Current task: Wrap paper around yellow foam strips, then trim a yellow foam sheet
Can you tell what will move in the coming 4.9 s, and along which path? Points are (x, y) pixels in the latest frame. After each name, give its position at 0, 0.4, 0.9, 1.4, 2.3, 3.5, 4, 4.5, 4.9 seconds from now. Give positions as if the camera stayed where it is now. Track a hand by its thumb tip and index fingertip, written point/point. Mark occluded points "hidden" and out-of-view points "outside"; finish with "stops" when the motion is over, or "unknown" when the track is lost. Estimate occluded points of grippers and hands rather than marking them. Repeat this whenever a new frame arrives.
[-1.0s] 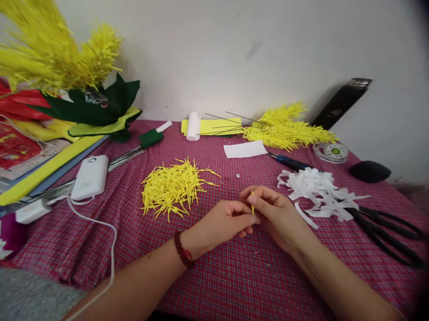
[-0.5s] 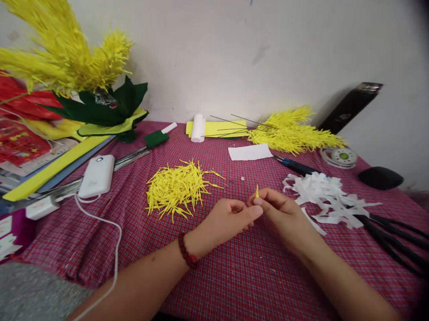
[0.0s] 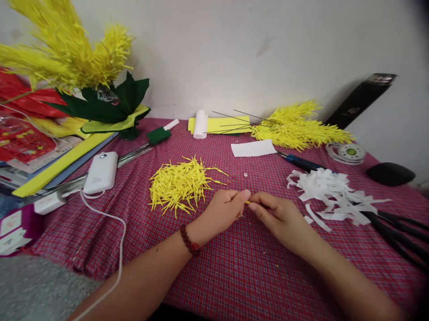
twisted yellow paper strip: (247, 202) (254, 196) (253, 193) (251, 195) (248, 197) (250, 197) (252, 202) (253, 199) (256, 203)
left hand: (250, 190)/(242, 213) (252, 196)/(248, 210) (243, 181)/(245, 203) (248, 189)/(246, 207) (250, 192)/(252, 196) (249, 202)/(245, 206) (253, 192)/(250, 212) (251, 193)/(248, 210) (254, 204)/(253, 212)
right hand: (250, 205)/(251, 217) (257, 196)/(258, 204) (260, 193)/(261, 197) (257, 197)/(255, 200) (251, 203)/(256, 210) (257, 199)/(254, 201) (256, 201)/(254, 206) (259, 200)/(257, 205) (261, 205)/(261, 211)

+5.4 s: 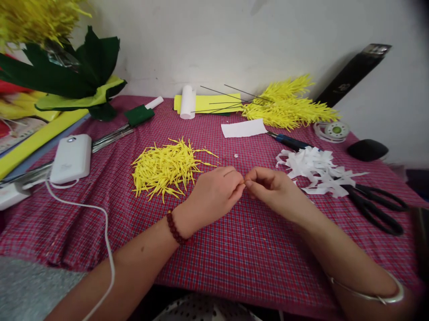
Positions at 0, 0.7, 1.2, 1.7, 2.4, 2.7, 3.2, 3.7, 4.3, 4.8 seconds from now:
twisted yellow paper strip: (245, 182) (244, 180) (246, 182) (244, 180) (245, 191) (241, 196) (246, 201) (245, 187) (254, 186) (249, 172)
left hand: (242, 184)/(239, 191) (244, 173)/(241, 192) (243, 184)/(235, 197) (250, 180)/(249, 201) (254, 187)/(255, 194) (250, 187)/(255, 200) (253, 191)/(256, 204) (252, 183)/(255, 194) (257, 195)/(262, 206) (253, 184)/(255, 195)
right hand: (246, 182)/(249, 189) (252, 180)/(252, 187) (250, 176)/(251, 184) (247, 176)/(233, 174) (250, 178)/(248, 178) (246, 177)/(249, 186) (245, 179)/(256, 189) (251, 171)/(239, 175) (251, 172)/(255, 180) (248, 175)/(239, 181)

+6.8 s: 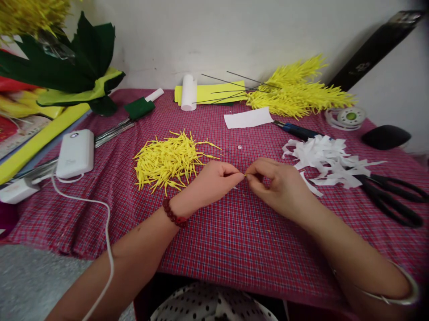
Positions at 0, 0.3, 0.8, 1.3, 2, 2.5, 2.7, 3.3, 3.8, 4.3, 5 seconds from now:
twisted yellow paper strip: (245, 175) (249, 174) (241, 173) (235, 181) (244, 181) (246, 181) (247, 181) (250, 181) (254, 180) (257, 183) (253, 176)
left hand: (242, 177)/(240, 189) (246, 178)/(243, 185) (238, 175)/(236, 180) (241, 181)/(239, 188) (241, 184)/(237, 188) (248, 188)/(247, 193) (248, 181)/(246, 190) (259, 175)/(261, 177) (259, 179)/(261, 190) (266, 192)/(265, 206) (256, 188)/(241, 201)
right hand: (252, 176)/(250, 183) (254, 179)/(255, 185) (246, 175)/(241, 178) (250, 183)/(252, 190) (246, 184)/(247, 191) (254, 185)/(261, 191) (252, 179)/(256, 184) (258, 168)/(242, 171) (254, 166)/(246, 170) (249, 168)/(254, 177) (259, 153)/(250, 165)

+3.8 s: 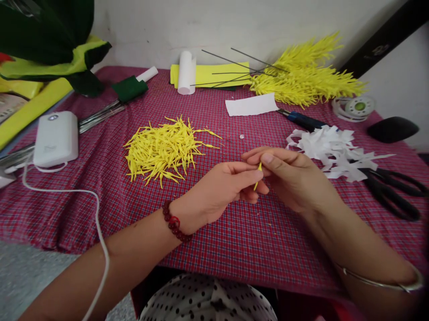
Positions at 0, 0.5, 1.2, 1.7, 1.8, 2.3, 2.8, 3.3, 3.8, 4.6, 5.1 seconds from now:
twisted yellow paper strip: (259, 173) (262, 175) (257, 168) (214, 135) (211, 134) hidden hidden hidden hidden hidden hidden
small white paper wad: (241, 136) (241, 136) (241, 136) (241, 136) (241, 136) (240, 145) (239, 156) (229, 154) (233, 153) (229, 164) (233, 165)
left hand: (264, 172)/(266, 184) (270, 185)/(269, 200) (259, 181)/(243, 195) (230, 141)/(233, 153) (226, 138)/(229, 151) (184, 116)/(192, 129) (244, 159)/(250, 163) (231, 154)/(228, 161) (234, 148)/(232, 154) (236, 163)/(234, 166) (235, 163)/(242, 168)
right hand: (260, 157)/(251, 161) (255, 160)/(258, 169) (265, 143)/(253, 157) (245, 147)/(243, 153) (246, 140)/(242, 141) (227, 129)/(230, 134) (243, 147)/(245, 150) (237, 149)/(236, 155) (238, 149)/(241, 160) (231, 164)/(238, 175) (237, 163)/(240, 174)

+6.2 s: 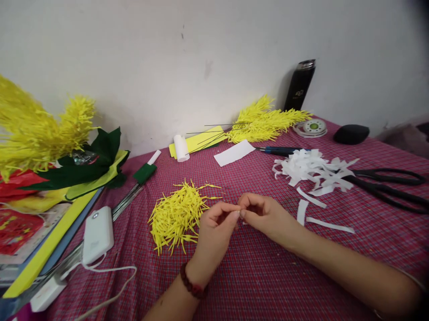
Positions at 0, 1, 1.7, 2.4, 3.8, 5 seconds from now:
left hand: (239, 212)/(242, 213) (235, 214)/(239, 219) (238, 212)/(244, 214) (239, 214)/(249, 211) (240, 212)/(247, 211) (240, 217)/(240, 227)

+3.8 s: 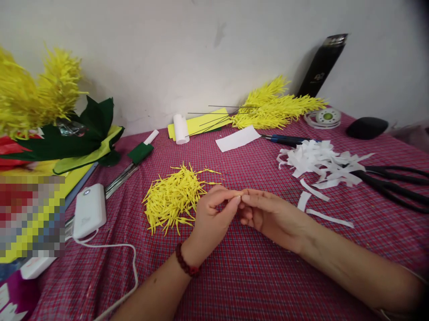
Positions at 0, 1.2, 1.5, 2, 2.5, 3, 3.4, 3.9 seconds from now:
small white paper wad: (241, 197) (239, 201) (240, 203) (239, 203) (239, 209) stops
left hand: (240, 198)/(249, 198) (239, 203)/(238, 214) (237, 205)/(238, 214) (238, 204)/(238, 212) (236, 204)/(236, 214) (237, 202)/(238, 212) stops

